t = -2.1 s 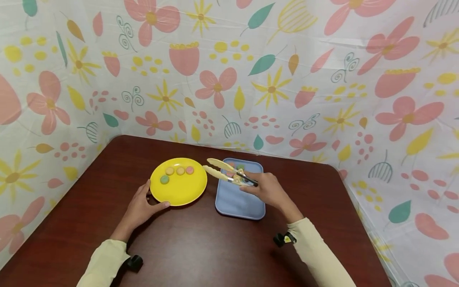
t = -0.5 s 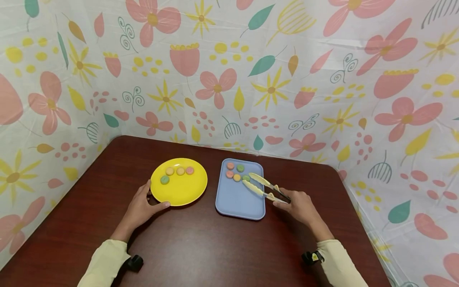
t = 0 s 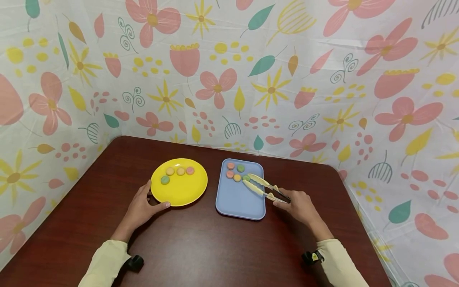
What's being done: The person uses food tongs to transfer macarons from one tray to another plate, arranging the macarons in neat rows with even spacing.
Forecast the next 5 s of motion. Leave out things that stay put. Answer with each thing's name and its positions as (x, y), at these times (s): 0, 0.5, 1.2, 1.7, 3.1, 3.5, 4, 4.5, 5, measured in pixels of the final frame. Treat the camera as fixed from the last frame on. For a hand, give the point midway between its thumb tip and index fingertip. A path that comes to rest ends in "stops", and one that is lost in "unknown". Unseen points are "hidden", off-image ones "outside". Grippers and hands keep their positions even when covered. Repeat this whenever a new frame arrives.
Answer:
cream tongs with black handle: (268, 190) (267, 190) (262, 184) (244, 179) (205, 183) (204, 184) (211, 178) (242, 171) (263, 179)
green macaron: (247, 179) (246, 178) (239, 171) (222, 167) (183, 176) (182, 180) stops
right hand: (282, 195) (283, 196) (278, 191) (262, 185) (221, 186) (219, 189) (228, 183) (260, 176) (278, 184)

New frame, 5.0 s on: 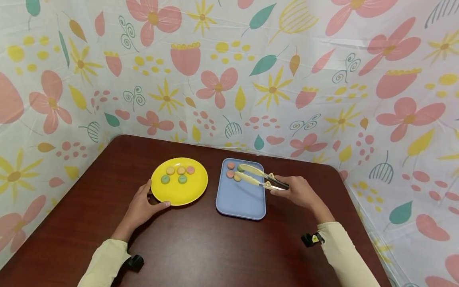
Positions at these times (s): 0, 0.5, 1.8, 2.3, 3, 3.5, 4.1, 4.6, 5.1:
cream tongs with black handle: (263, 179) (262, 185) (262, 182) (255, 175) (233, 168) (222, 174) (216, 180) (216, 180) (238, 170)
yellow macaron: (237, 178) (237, 178) (240, 172) (230, 165) (209, 161) (199, 169) (193, 177) stops
right hand: (279, 184) (280, 191) (279, 189) (273, 182) (252, 172) (239, 178) (233, 182) (234, 183) (254, 176)

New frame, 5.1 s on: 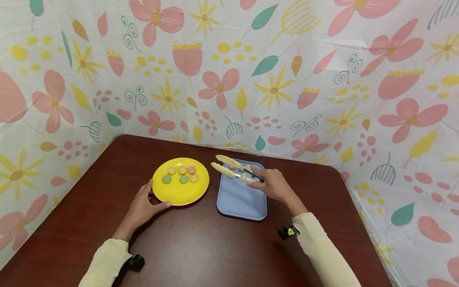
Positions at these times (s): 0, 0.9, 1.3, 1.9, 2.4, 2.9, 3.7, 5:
cream tongs with black handle: (239, 171) (253, 182) (252, 184) (253, 183) (249, 180) (232, 181) (206, 187) (206, 186)
pink macaron: (231, 174) (231, 174) (231, 174) (232, 173) (227, 168) (208, 170) (181, 180) (173, 189)
right hand: (255, 177) (269, 189) (268, 190) (269, 190) (265, 187) (249, 187) (223, 190) (223, 190)

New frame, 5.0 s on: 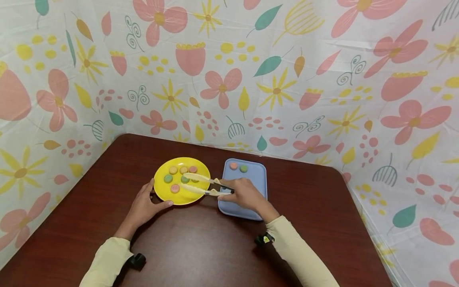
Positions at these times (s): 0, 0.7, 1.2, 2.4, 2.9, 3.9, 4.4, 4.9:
cream tongs with black handle: (208, 186) (248, 169) (262, 173) (264, 178) (264, 175) (237, 181) (221, 185) (213, 188)
green macaron: (244, 169) (244, 169) (244, 169) (244, 169) (245, 164) (210, 171) (196, 179) (189, 185)
right hand: (224, 190) (265, 175) (278, 179) (279, 183) (280, 182) (254, 186) (240, 189) (231, 191)

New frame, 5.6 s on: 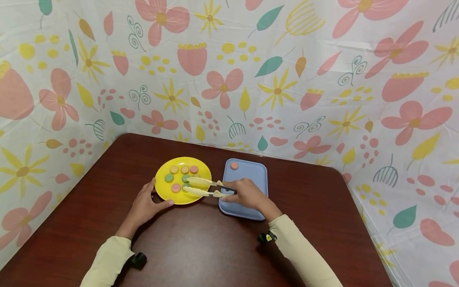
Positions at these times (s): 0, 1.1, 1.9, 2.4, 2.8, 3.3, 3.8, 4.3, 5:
cream tongs with black handle: (211, 188) (255, 172) (252, 173) (254, 173) (252, 177) (244, 180) (232, 183) (222, 186) (219, 188)
pink macaron: (235, 166) (235, 166) (235, 166) (235, 164) (231, 167) (222, 170) (210, 175) (201, 179) (197, 184)
right hand: (228, 192) (272, 177) (268, 179) (271, 179) (269, 184) (261, 186) (249, 188) (240, 190) (237, 192)

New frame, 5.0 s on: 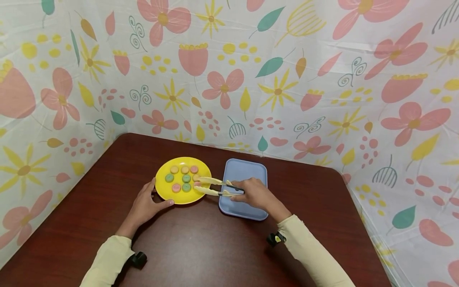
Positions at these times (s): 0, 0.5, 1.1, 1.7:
cream tongs with black handle: (219, 187) (231, 184) (274, 184) (304, 195)
right hand: (237, 192) (248, 190) (289, 194) (316, 203)

